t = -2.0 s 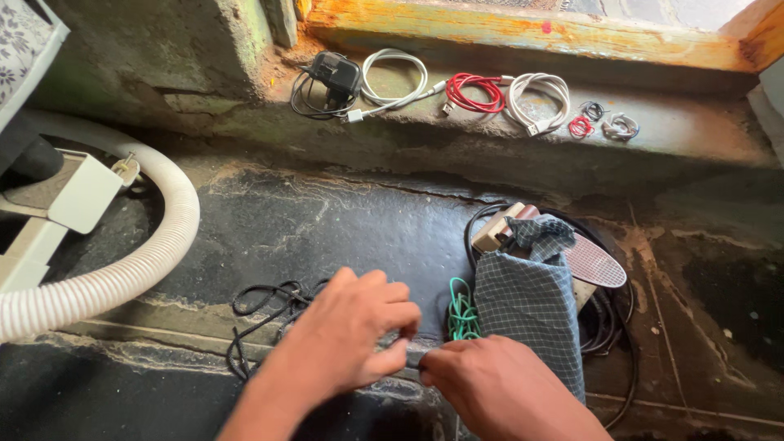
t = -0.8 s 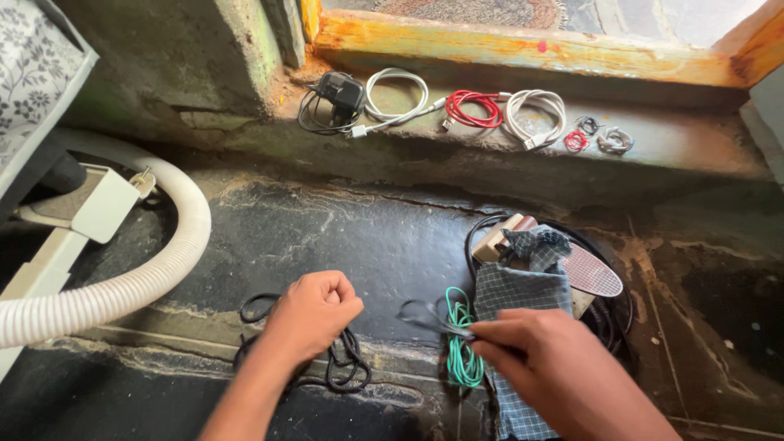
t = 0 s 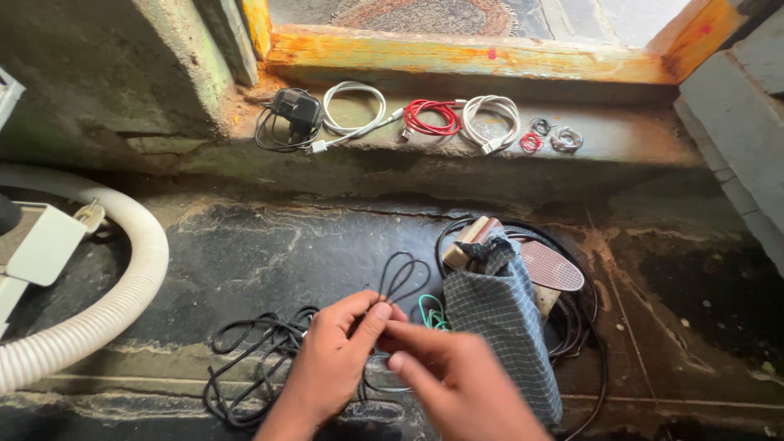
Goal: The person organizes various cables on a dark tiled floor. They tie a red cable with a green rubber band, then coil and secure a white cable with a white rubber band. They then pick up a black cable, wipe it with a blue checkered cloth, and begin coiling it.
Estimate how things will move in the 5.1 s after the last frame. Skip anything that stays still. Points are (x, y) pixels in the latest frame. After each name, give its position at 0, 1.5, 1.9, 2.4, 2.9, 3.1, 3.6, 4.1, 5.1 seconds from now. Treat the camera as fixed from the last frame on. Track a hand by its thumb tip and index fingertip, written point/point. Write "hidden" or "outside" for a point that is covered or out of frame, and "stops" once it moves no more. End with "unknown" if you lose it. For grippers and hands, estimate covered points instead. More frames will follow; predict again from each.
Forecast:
short black cable: (392, 300) (390, 322) (398, 318) (426, 288) (426, 274) (398, 255) (303, 318) (197, 289) (285, 252)
blue checkered cloth: (500, 318) (414, 366) (428, 365) (536, 336) (568, 339) (484, 356) (390, 368) (452, 364) (480, 345)
left hand: (386, 305)/(397, 317) (402, 328)/(372, 331) (385, 318)/(357, 325) (337, 290)/(308, 304) (317, 282)/(294, 302) (363, 297)/(323, 238) (358, 293)/(331, 326) (209, 257)/(224, 283) (275, 262)/(275, 317)
right hand: (394, 362)/(385, 326) (418, 348)/(422, 331) (440, 330)/(453, 323) (551, 289)/(556, 273) (556, 291)/(563, 289) (479, 330)/(498, 325) (392, 375)/(407, 365) (448, 347)/(467, 351) (476, 320)/(488, 313)

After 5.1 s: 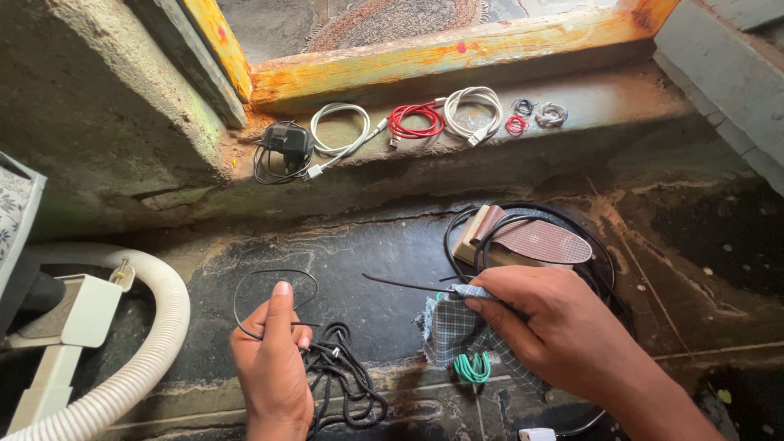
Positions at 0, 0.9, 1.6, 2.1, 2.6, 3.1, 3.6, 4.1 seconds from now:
short black cable: (282, 276) (393, 319) (394, 320) (407, 305) (348, 280) (393, 288) (385, 281) (407, 329)
blue checkered cloth: (466, 333) (434, 360) (506, 338) (578, 299) (591, 282) (464, 259) (491, 277) (567, 320)
coiled green cable: (470, 361) (470, 361) (470, 361) (470, 361) (470, 361) (470, 361) (470, 361) (452, 347)
left hand: (278, 286)/(286, 337) (404, 313)/(388, 315) (349, 334)/(318, 353) (334, 332)/(308, 356) (303, 313)/(280, 348) (411, 353)/(416, 374) (414, 347)/(420, 377) (427, 353)/(404, 373)
right hand: (470, 309)/(481, 301) (443, 345)/(465, 334) (495, 305)/(496, 293) (588, 262)/(590, 252) (585, 240)/(594, 236) (449, 317)/(438, 288) (473, 330)/(476, 324) (446, 364)/(434, 337)

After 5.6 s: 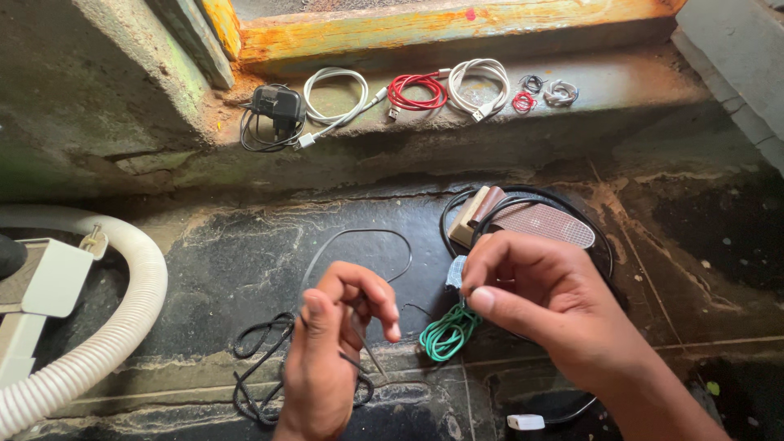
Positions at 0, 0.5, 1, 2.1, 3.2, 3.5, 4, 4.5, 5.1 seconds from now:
short black cable: (349, 235) (333, 256) (307, 309) (370, 273) (347, 257) (380, 308) (371, 265) (270, 322) (391, 297)
blue checkered cloth: (463, 274) (463, 274) (463, 274) (591, 203) (483, 217) (422, 273) (466, 280) (580, 223) (474, 360)
thin black wire: hidden hidden (477, 375) (508, 337) (544, 246) stops
left hand: (306, 288)/(378, 302) (279, 285)/(354, 312) (306, 267)/(349, 277) (381, 316)/(376, 348) (165, 302)/(198, 296) (296, 323)/(306, 323) (297, 292)/(308, 334) (145, 272)/(185, 310) (361, 301)/(350, 305)
right hand: (476, 302)/(473, 295) (473, 330)/(464, 310) (541, 308)/(535, 230) (631, 269)/(607, 219) (521, 240)/(523, 224) (463, 293)/(456, 271) (482, 260)/(483, 242) (618, 182)/(621, 168) (426, 308)/(449, 302)

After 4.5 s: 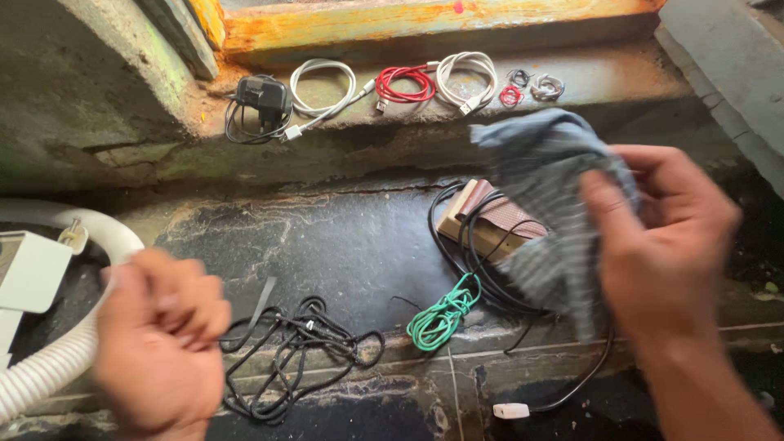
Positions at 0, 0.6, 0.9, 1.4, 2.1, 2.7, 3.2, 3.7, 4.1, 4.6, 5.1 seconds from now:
short black cable: (251, 318) (373, 290) (385, 253) (381, 242) (412, 191) (322, 265) (355, 264) (248, 265) (222, 268) (301, 270) (278, 273)
blue checkered cloth: (557, 214) (456, 351) (510, 305) (553, 319) (483, 317) (396, 380) (395, 394) (398, 398) (457, 395) (385, 359) (395, 391)
left hand: (118, 269)/(162, 307) (343, 295)/(332, 299) (308, 279)/(299, 283) (276, 267)/(254, 279) (342, 289)/(344, 290) (351, 276)/(351, 293) (374, 316)/(364, 316) (268, 259)/(291, 293) (244, 259)/(268, 289) (321, 271)/(341, 304) (294, 263)/(317, 301)
right hand: (592, 173)/(596, 159) (408, 300)/(431, 295) (478, 242)/(496, 241) (515, 235)/(520, 235) (459, 247)/(464, 250) (374, 329)/(394, 323) (381, 323)/(388, 325) (362, 336)/(405, 350) (402, 332)/(437, 340) (378, 302)/(351, 294) (365, 373)/(382, 380)

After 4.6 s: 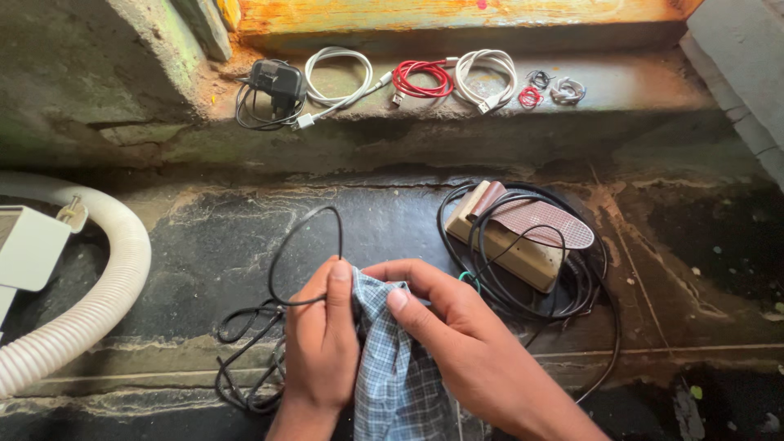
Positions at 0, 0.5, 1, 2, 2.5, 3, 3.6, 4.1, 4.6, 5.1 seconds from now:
short black cable: (312, 263) (288, 265) (229, 260) (247, 259) (284, 261) (286, 264) (286, 256) (308, 264) (305, 258) (328, 270)
blue checkered cloth: (398, 361) (405, 395) (435, 360) (418, 411) (396, 412) (432, 422) (375, 408) (411, 405) (421, 379) (435, 402)
left hand: (333, 265)/(351, 300) (305, 256)/(326, 296) (256, 252)/(285, 287) (264, 253)/(297, 291) (300, 258)/(323, 302) (293, 254)/(317, 296) (303, 256)/(326, 297) (309, 262)/(324, 295) (315, 257)/(335, 289) (327, 266)/(345, 300)
right hand: (393, 301)/(363, 292) (375, 375)/(391, 383) (396, 320)/(390, 333) (418, 440)/outside (348, 351)/(359, 382) (398, 407)/(441, 415) (350, 387)/(383, 398) (385, 402)/(438, 408) (372, 333)/(402, 364) (409, 415)/(461, 410)

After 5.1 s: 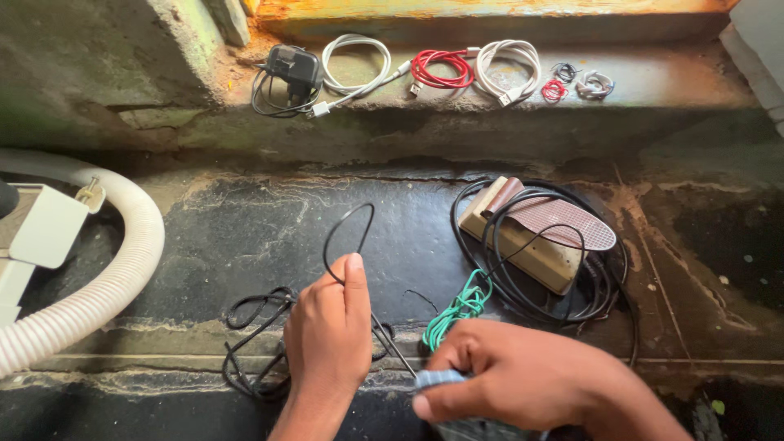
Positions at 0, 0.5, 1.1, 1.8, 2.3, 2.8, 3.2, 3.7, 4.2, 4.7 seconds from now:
short black cable: (350, 263) (409, 305) (428, 306) (402, 242) (415, 299) (392, 278) (337, 202) (319, 191) (442, 292) (530, 253)
blue checkered cloth: (453, 404) (470, 337) (474, 332) (455, 371) (450, 387) (459, 339) (521, 262) (408, 212) stops
left hand: (350, 259)/(364, 295) (436, 325)/(409, 351) (445, 339)/(416, 375) (382, 267)/(390, 283) (431, 301)/(396, 294) (409, 292)/(393, 295) (332, 242)/(343, 268) (317, 236)/(341, 254) (436, 329)/(424, 328) (433, 345)/(424, 352)
right hand: (426, 416)/(480, 415) (451, 273)/(450, 263) (471, 254)/(486, 280) (417, 311)/(431, 277) (437, 334)/(416, 234) (455, 286)/(469, 268) (572, 206)/(565, 179) (492, 225)/(471, 219) (444, 272)/(452, 283) (647, 205)/(631, 191)

